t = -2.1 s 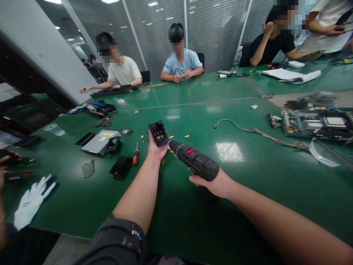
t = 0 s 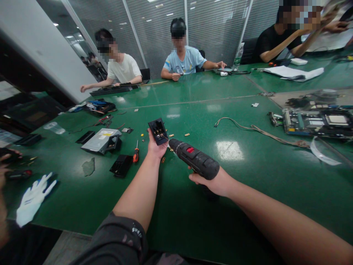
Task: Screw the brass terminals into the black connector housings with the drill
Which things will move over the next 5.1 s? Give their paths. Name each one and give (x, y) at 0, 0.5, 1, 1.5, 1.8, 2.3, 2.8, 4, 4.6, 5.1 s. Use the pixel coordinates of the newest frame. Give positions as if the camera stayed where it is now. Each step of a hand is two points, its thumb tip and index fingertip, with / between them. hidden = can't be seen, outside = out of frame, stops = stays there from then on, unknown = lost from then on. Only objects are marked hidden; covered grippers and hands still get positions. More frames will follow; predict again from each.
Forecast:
right hand: (189, 178)/(189, 170) (188, 178)/(189, 171) (189, 178)/(191, 172) (189, 178)/(191, 173) (189, 178)/(193, 173) (189, 178)/(191, 174) (188, 177)/(187, 151) (189, 176)/(185, 157) (189, 177)/(186, 159) (190, 176)/(187, 161)

